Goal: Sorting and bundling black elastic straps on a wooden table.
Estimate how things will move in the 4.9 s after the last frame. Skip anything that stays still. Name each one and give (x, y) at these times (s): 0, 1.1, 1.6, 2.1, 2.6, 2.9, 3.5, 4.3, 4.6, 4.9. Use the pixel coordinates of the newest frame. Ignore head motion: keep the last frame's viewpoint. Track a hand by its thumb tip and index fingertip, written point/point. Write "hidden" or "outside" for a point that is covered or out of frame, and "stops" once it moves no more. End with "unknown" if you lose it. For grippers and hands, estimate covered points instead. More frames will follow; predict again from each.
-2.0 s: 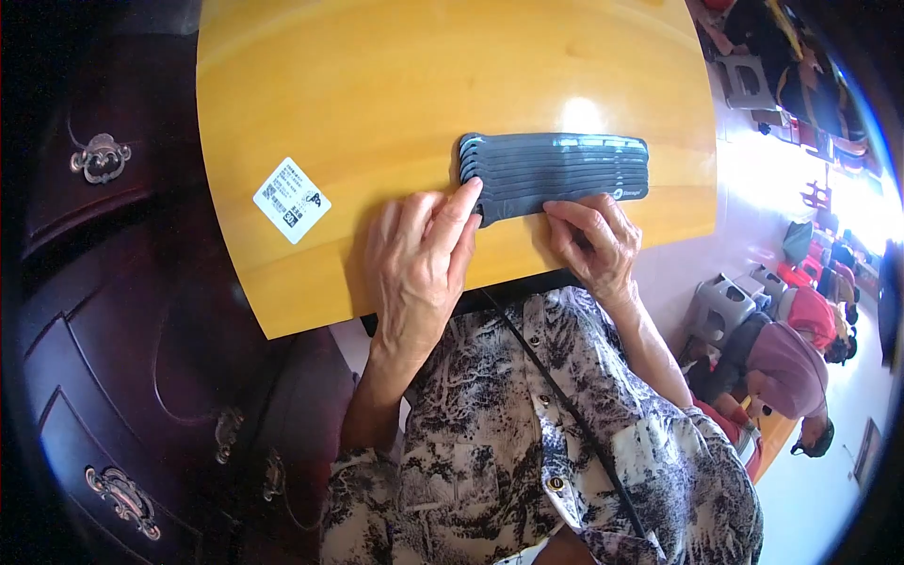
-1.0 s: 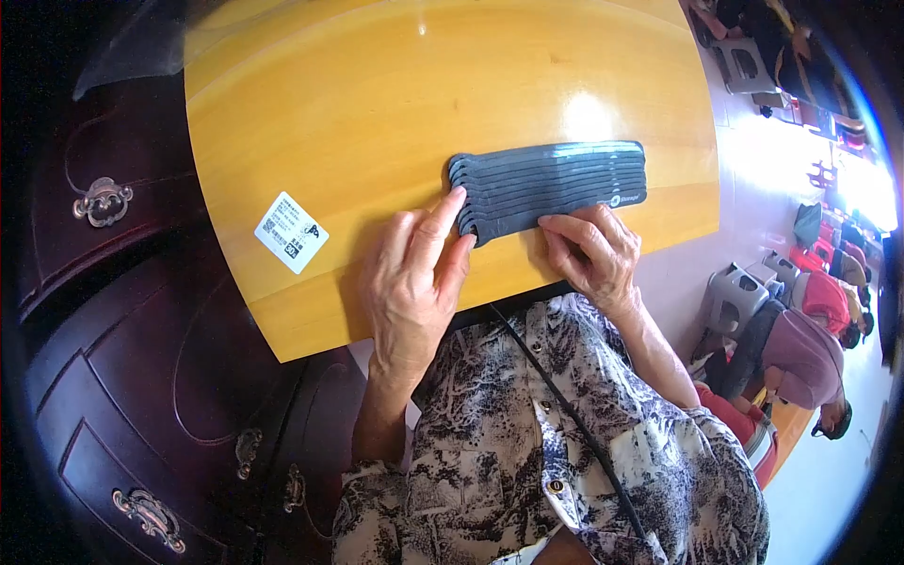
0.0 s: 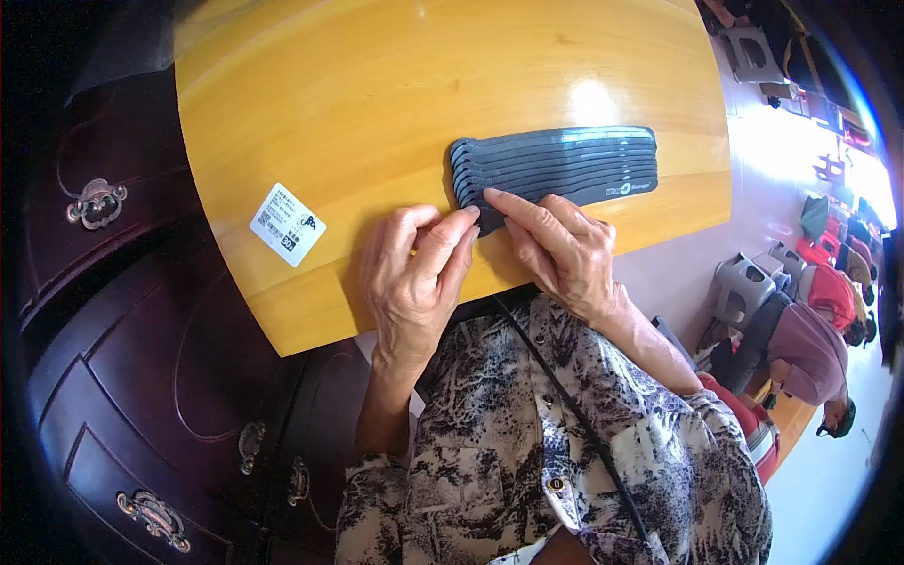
flat sheet of overlapping black straps: (554, 169) (558, 175) (564, 177) (592, 163) (525, 175) (565, 157) (552, 143) (561, 136) (562, 143) (557, 161)
left hand: (470, 231)/(470, 211) (465, 245)/(471, 223) (473, 253)/(476, 227) (566, 188)/(548, 103) (498, 163)/(459, 79) (559, 202)/(509, 101) (527, 161)/(506, 97) (537, 129)/(519, 70) (543, 141)/(522, 80) (537, 156)/(516, 94)
right hand: (515, 226)/(497, 190) (505, 222)/(491, 178) (508, 224)/(494, 160) (615, 174)/(642, 106) (530, 176)/(547, 106) (458, 184)/(451, 115) (590, 130)/(585, 81) (592, 152)/(596, 101) (593, 160)/(604, 119) (599, 163)/(613, 144)

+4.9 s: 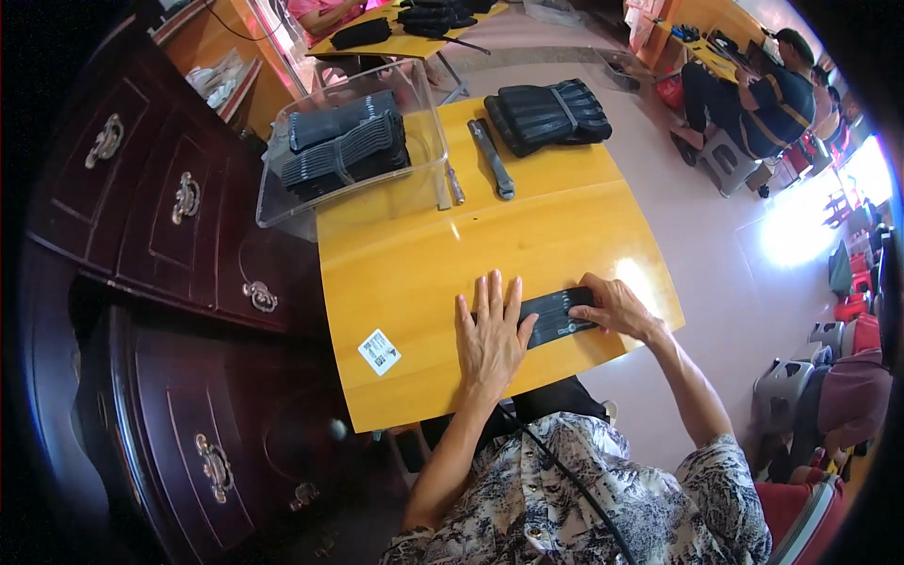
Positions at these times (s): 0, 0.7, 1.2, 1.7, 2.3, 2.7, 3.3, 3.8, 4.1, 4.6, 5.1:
flat sheet of overlapping black straps: (547, 318) (537, 327) (444, 398) (488, 315) (472, 308) (446, 309) (412, 266) (402, 258) (397, 262) (391, 258) (378, 264)
left hand: (533, 316)/(516, 281) (516, 314)/(508, 279) (380, 321)/(429, 288) (385, 318)/(420, 303) (384, 310)/(413, 312) (357, 314)/(384, 314) (343, 265)/(361, 271) (344, 268)/(351, 265) (342, 273)/(349, 271) (337, 277)/(337, 265) (320, 278)/(322, 267)
right hand: (573, 313)/(585, 299) (572, 340)/(575, 336) (456, 482)/(456, 474) (554, 272)/(547, 279) (536, 271)/(531, 280) (500, 262)/(497, 277) (452, 229)/(459, 245) (450, 232)/(458, 244) (447, 237)/(459, 245) (447, 247)/(453, 250) (455, 255)/(435, 248)

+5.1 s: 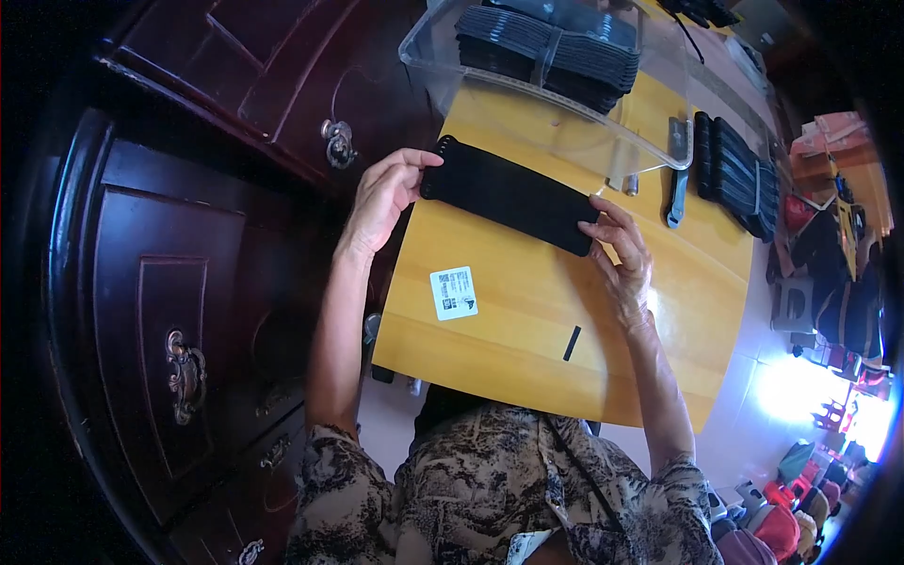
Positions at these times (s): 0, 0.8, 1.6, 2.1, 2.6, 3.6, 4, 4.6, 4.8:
flat sheet of overlapping black straps: (508, 194) (522, 188) (527, 179) stops
clear plastic bin of strap bundles: (548, 64) (548, 64) (548, 64) (573, 57) (575, 54) stops
thick bundle of black straps: (742, 175) (742, 175) (742, 175) (742, 175) (742, 175) (742, 175) (742, 175) (718, 171) (720, 171)
grey binding strap: (757, 185) (757, 185) (757, 185) (757, 185) (757, 185) (757, 185) (757, 185) (739, 186) hidden
left hand: (426, 164)/(437, 153) (480, 189)/(486, 152) (436, 115)/(411, 89) (451, 120)/(435, 88) (448, 126)/(431, 95) (499, 216)/(503, 169) (608, 288)/(615, 249) (688, 275)/(697, 252) (684, 275)/(697, 255)
right hand: (591, 243)/(583, 225) (582, 234)/(576, 210) (633, 194)/(665, 172) (628, 163)/(646, 148) (641, 174)/(650, 157) (702, 231)/(710, 218) (733, 227)/(738, 218) (740, 171)/(744, 170) (743, 169)/(742, 168)

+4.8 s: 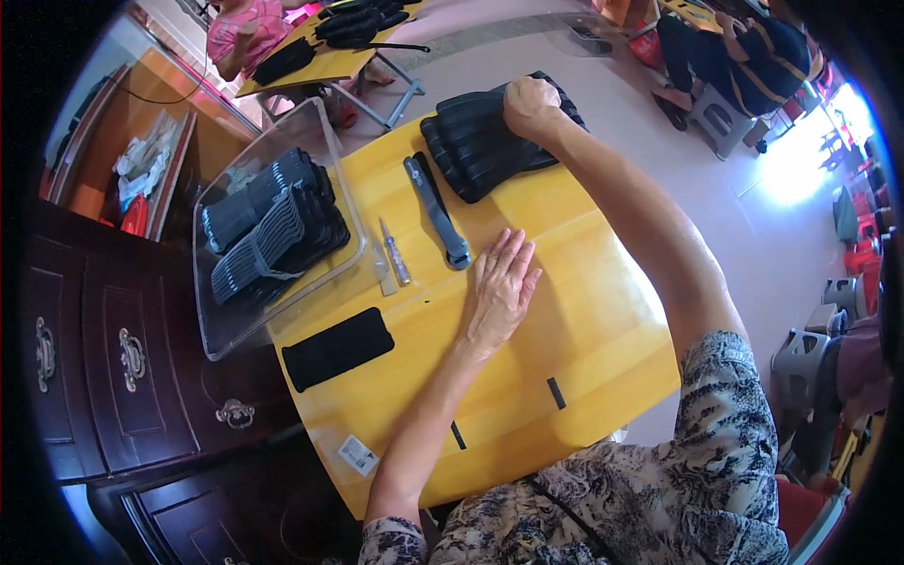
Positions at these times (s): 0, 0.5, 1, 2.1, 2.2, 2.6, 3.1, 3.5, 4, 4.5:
thick bundle of black straps: (500, 133) (516, 106) (610, 78) (548, 402) (546, 418) (528, 436) (532, 432) (538, 431) (542, 422) (545, 428)
grey binding strap: hidden hidden hidden (553, 404) (545, 422) (549, 447) (550, 437) (554, 435) (565, 433) (578, 430)
left hand: (536, 271)/(530, 242) (537, 266)/(531, 240) (533, 268)/(528, 242) (498, 475)/(478, 402) (493, 488)/(476, 418) (499, 463)/(515, 433) (529, 447)/(525, 415) (538, 442)/(538, 420) (548, 437)/(552, 417) (524, 443)/(521, 410)
right hand: (512, 106)/(515, 103) (533, 84)/(545, 82) (621, 79)/(626, 79) (619, 387)/(597, 388) (627, 399)/(588, 400) (590, 437)/(585, 411) (570, 451)/(580, 423) (568, 440)/(579, 419) (574, 424)/(578, 413) (610, 384)/(620, 383)

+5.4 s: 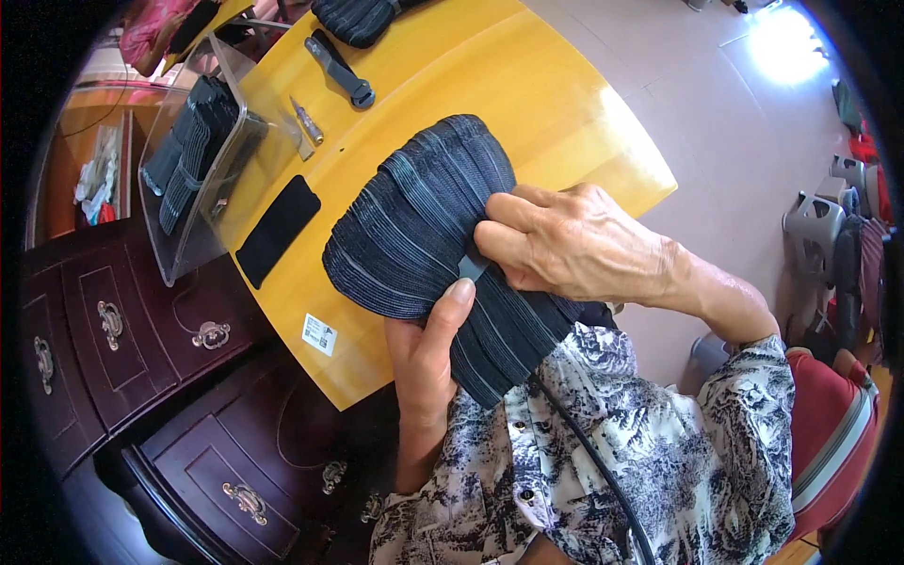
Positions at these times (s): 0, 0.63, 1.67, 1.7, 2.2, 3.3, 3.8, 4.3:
thick bundle of black straps: (455, 257) (487, 170) (482, 71) (483, 72) (480, 71) (523, 87) (507, 107) (524, 93)
grey binding strap: (473, 264) (551, 86) (554, 114) (555, 115) (551, 115) (504, 71) (496, 61) (512, 16)
left hand: (461, 284)/(446, 244) (429, 192)/(453, 168) (514, 128)/(480, 71) (508, 128)/(480, 71) (486, 122)/(473, 80) (530, 157)/(506, 102) (522, 169)/(499, 111) (532, 173)/(510, 111)
right hand: (502, 262)/(518, 234) (587, 64)/(583, 95) (585, 122)/(582, 143) (587, 125)/(584, 146) (585, 124)/(581, 145) (588, 38)/(587, 29) (527, 100)/(514, 92) outside

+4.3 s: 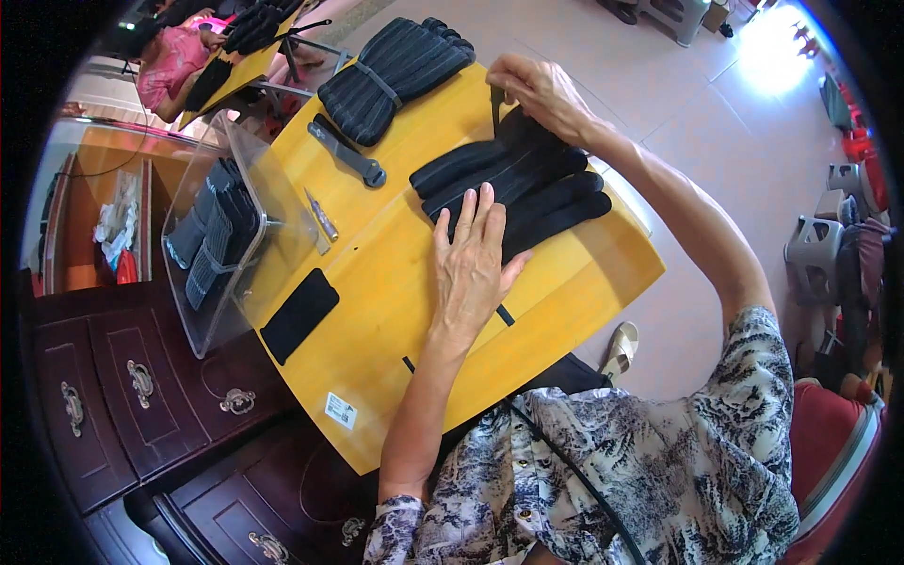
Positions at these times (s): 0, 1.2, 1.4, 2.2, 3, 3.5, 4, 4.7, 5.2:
thick bundle of black straps: (511, 184) (539, 179) (505, 164) (499, 148) (501, 142) (494, 143) (460, 143) (415, 166) (415, 166)
grey binding strap: (497, 110) (548, 109) (560, 117) (645, 118) (583, 141) (575, 124) (678, 247) (514, 402) (441, 430)
left hand: (523, 254)/(500, 203) (535, 240)/(518, 147) (511, 215)/(470, 134) (490, 198)/(483, 140) (490, 200)/(471, 147) (491, 200)/(470, 149) (459, 201)/(436, 143) (531, 442)/(509, 397) (456, 437)/(462, 435)
right hand: (493, 78)/(491, 75) (538, 94)/(543, 103) (567, 95)/(563, 104) (727, 118)/(722, 117) (571, 110)/(575, 121) (588, 115)/(591, 118) (692, 245)/(691, 254) (506, 410)/(507, 396) (474, 417)/(454, 401)

